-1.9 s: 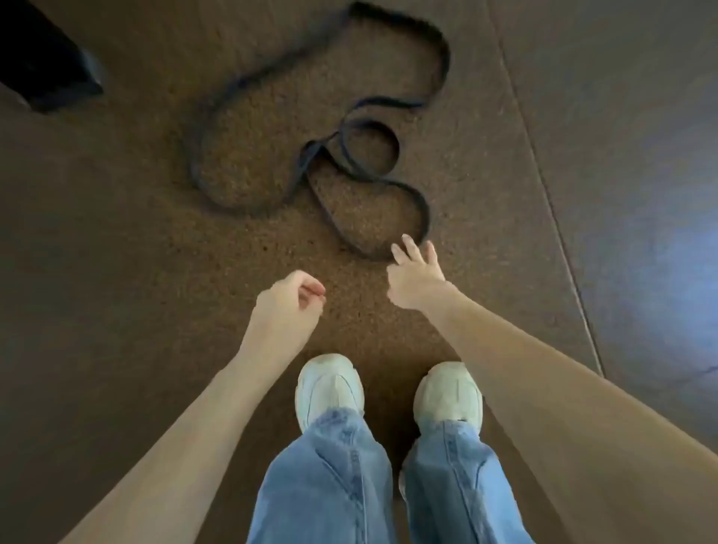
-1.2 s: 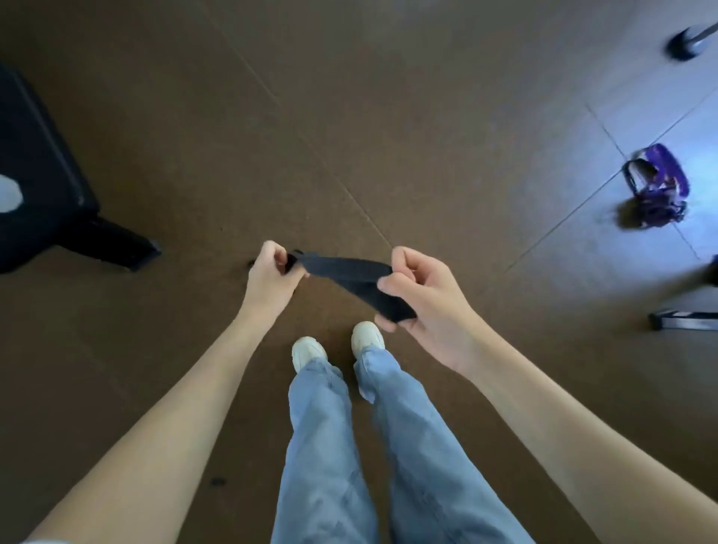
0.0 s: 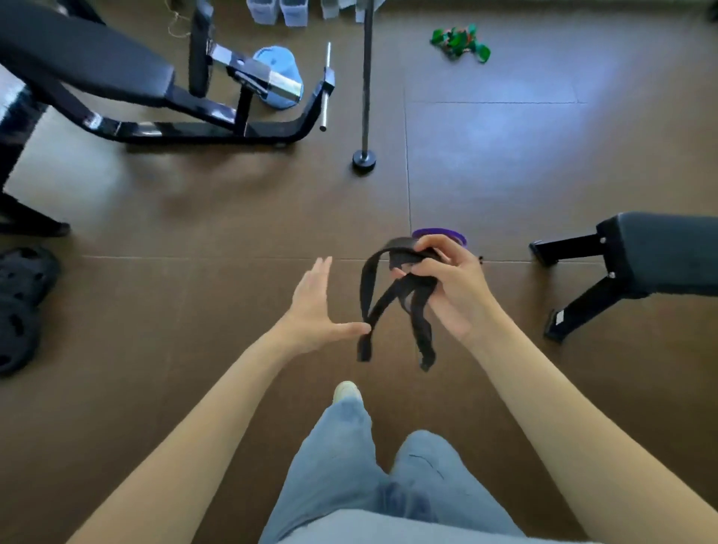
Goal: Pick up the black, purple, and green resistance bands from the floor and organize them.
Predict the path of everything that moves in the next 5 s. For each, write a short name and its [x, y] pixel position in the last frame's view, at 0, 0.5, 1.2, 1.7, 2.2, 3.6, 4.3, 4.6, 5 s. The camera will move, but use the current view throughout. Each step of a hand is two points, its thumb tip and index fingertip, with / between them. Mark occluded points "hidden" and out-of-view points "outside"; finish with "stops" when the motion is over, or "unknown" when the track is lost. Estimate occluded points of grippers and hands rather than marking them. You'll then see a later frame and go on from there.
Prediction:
black resistance band: [401, 286] [435, 157] [457, 160] [426, 228] [457, 111] outside outside [425, 16] outside
tangled purple and black resistance bands: [441, 238] [441, 238] [441, 238] [452, 257] [498, 109] outside outside [442, 17] outside
tangled green and orange resistance bands: [460, 43] [460, 43] [460, 43] [460, 43] [460, 43] [460, 43] [456, 45] [457, 55] outside
left hand: [368, 326]/[332, 262] [447, 146]/[443, 128] [464, 116]/[463, 120] [436, 223]/[436, 219] [479, 101]/[466, 86] outside outside [438, 4]/[437, 2] outside
right hand: [405, 266]/[410, 251] [505, 172]/[509, 162] [470, 168]/[473, 168] [451, 268]/[461, 255] [508, 95]/[505, 82] outside [467, 10]/[471, 14] [464, 23]/[463, 22] outside

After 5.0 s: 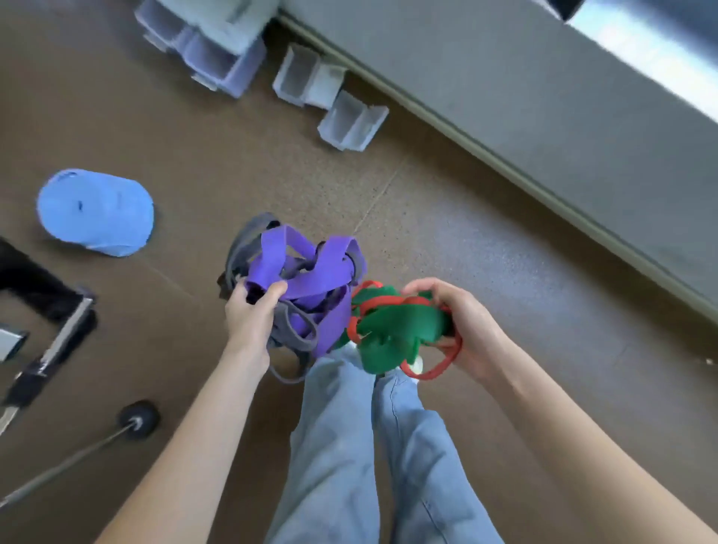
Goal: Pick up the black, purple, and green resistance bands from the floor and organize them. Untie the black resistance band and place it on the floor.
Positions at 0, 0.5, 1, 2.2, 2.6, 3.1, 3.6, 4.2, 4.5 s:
black resistance band: [247, 258] outside outside outside [119, 36] [144, 66] [137, 51] [89, 39] [102, 52]
tangled purple and black resistance bands: [306, 289] outside outside [56, 1] [153, 77] [179, 109] [187, 115] [175, 124] [175, 124]
tangled green and orange resistance bands: [398, 329] [146, 198] outside [225, 135] [237, 157] stops
left hand: [285, 283]/[276, 272] outside outside outside [142, 39]/[155, 42] [156, 75]/[156, 84] [138, 46]/[156, 56] [79, 13]/[89, 3] [100, 52]/[102, 50]
right hand: [420, 303]/[405, 300] [96, 149]/[60, 136] outside [154, 66]/[182, 73] [163, 52]/[158, 58] [179, 80]/[187, 94] [198, 117]/[200, 119] [105, 33]/[99, 41] [105, 26]/[114, 40]

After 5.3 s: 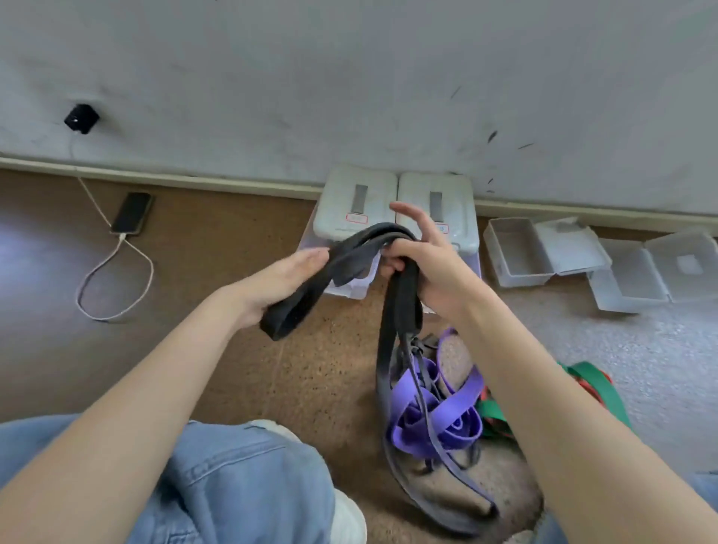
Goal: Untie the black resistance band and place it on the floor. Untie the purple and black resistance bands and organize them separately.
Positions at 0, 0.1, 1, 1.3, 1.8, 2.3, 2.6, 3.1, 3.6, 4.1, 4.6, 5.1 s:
black resistance band: [376, 275] [375, 280] [315, 293] [327, 284] [316, 342] [246, 313] [252, 329] [247, 342] [250, 362] stops
tangled purple and black resistance bands: [434, 404] [434, 404] [434, 404] [434, 404] [434, 404] [434, 404] [434, 404] [434, 404] [423, 395] [447, 419] [415, 352] [464, 368]
left hand: [334, 255]/[341, 253] [368, 296]/[375, 280] [255, 333]/[258, 327] [277, 299]/[275, 301] [273, 308]/[273, 340] [244, 261]/[237, 272] [265, 345]/[240, 323] [247, 344]/[232, 324] [350, 374]/[348, 352] [426, 401]/[423, 368] [406, 233]/[393, 260] [465, 352]/[457, 321]
right hand: [384, 251]/[383, 212] [378, 232]/[369, 196] [325, 260]/[323, 264] [333, 258]/[335, 274] [307, 338]/[304, 346] [244, 338]/[248, 341] [262, 346]/[297, 328] [266, 364]/[268, 349] [396, 360]/[392, 351] [452, 360]/[432, 358] [490, 291]/[466, 289] [509, 266]/[497, 290]

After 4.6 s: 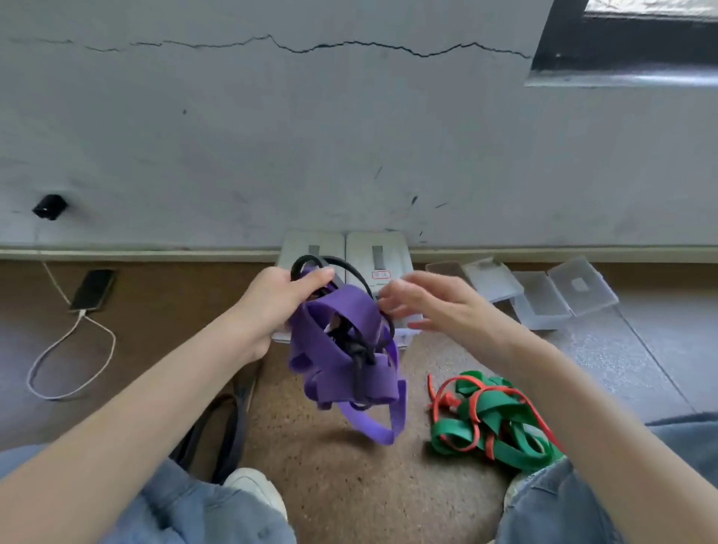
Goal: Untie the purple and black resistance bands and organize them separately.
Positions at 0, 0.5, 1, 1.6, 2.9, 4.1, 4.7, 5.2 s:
tangled purple and black resistance bands: [348, 348] [389, 343] [324, 348] [363, 360] [364, 350] [321, 361] [356, 397] [330, 418]
left hand: [334, 266]/[328, 286] [384, 344]/[382, 328] [324, 262]/[335, 281] [329, 286]/[330, 324] [349, 308]/[342, 274] [339, 269]/[357, 288] [390, 343]/[386, 331] [332, 243]/[326, 253]
right hand: [381, 290]/[376, 297] [402, 279]/[398, 297] [365, 321]/[369, 303] [410, 276]/[426, 311] [418, 266]/[415, 255] [375, 303]/[390, 300] [437, 230]/[426, 245] [377, 313]/[371, 310]

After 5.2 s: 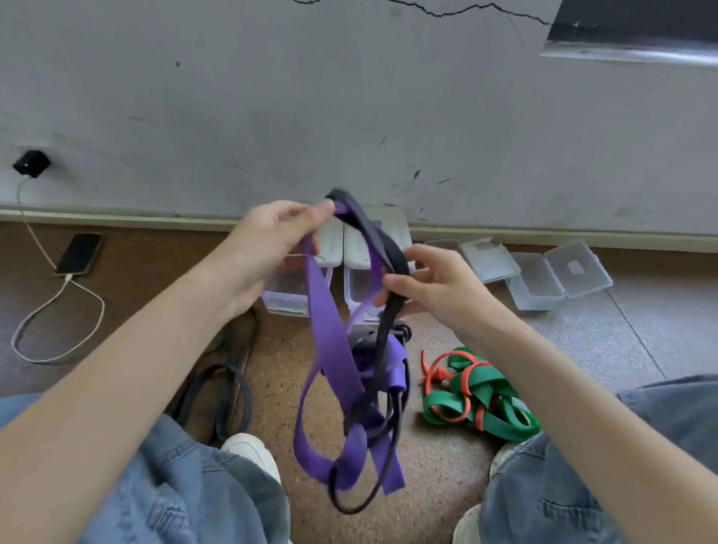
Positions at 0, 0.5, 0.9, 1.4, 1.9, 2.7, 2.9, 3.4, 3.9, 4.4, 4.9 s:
tangled purple and black resistance bands: [357, 359] [395, 356] [328, 391] [356, 408] [373, 379] [373, 341] [362, 322] [375, 315] [340, 319] [343, 330] [373, 351]
left hand: [342, 200]/[333, 213] [345, 211]/[349, 240] [393, 306]/[400, 298] [335, 177]/[369, 218] [362, 193]/[378, 206] [405, 328]/[405, 299] [365, 298]/[374, 275] [361, 282]/[356, 273] [316, 218]/[346, 235] [306, 213]/[331, 228] [387, 293]/[407, 283]
right hand: [383, 279]/[377, 276] [428, 306]/[424, 278] [384, 270]/[375, 267] [356, 303]/[344, 312] [359, 343]/[355, 352] [387, 251]/[376, 259] [423, 228]/[417, 246] [430, 219]/[421, 236] [380, 282]/[390, 277] [350, 338]/[359, 345] [398, 240]/[431, 256]

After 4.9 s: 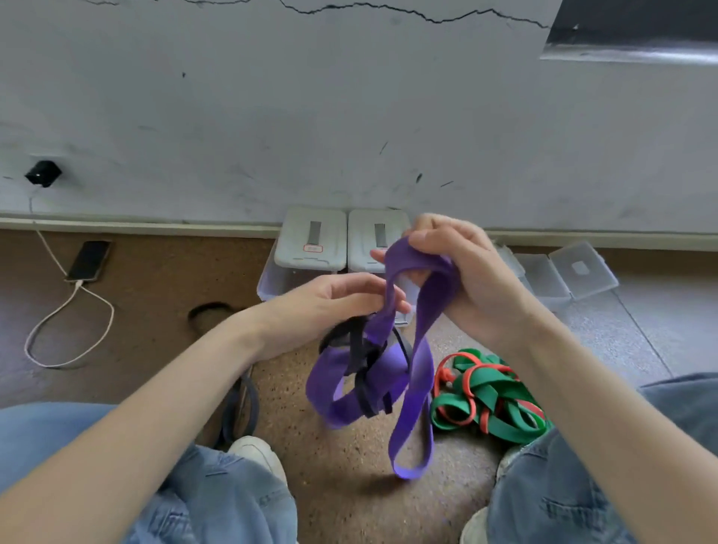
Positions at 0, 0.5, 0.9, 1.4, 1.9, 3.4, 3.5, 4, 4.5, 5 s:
tangled purple and black resistance bands: [376, 353] [346, 329] [358, 339] [374, 313] [360, 316] [350, 314] [351, 326] [371, 371] [362, 392] [358, 377]
left hand: [389, 296]/[409, 286] [322, 259]/[330, 242] [352, 277]/[357, 246] [334, 279]/[338, 287] [348, 244]/[352, 271] [313, 257]/[323, 264] [304, 276]/[307, 282] [382, 331]/[384, 320] [392, 284]/[393, 277] [372, 336]/[373, 326]
right hand: [399, 244]/[431, 259] [408, 315]/[399, 270] [354, 323]/[362, 284] [414, 268]/[394, 243] [383, 270]/[379, 257] [400, 277]/[407, 261] [422, 254]/[420, 249] [433, 224]/[421, 207] [379, 318]/[370, 289] [446, 224]/[449, 199]

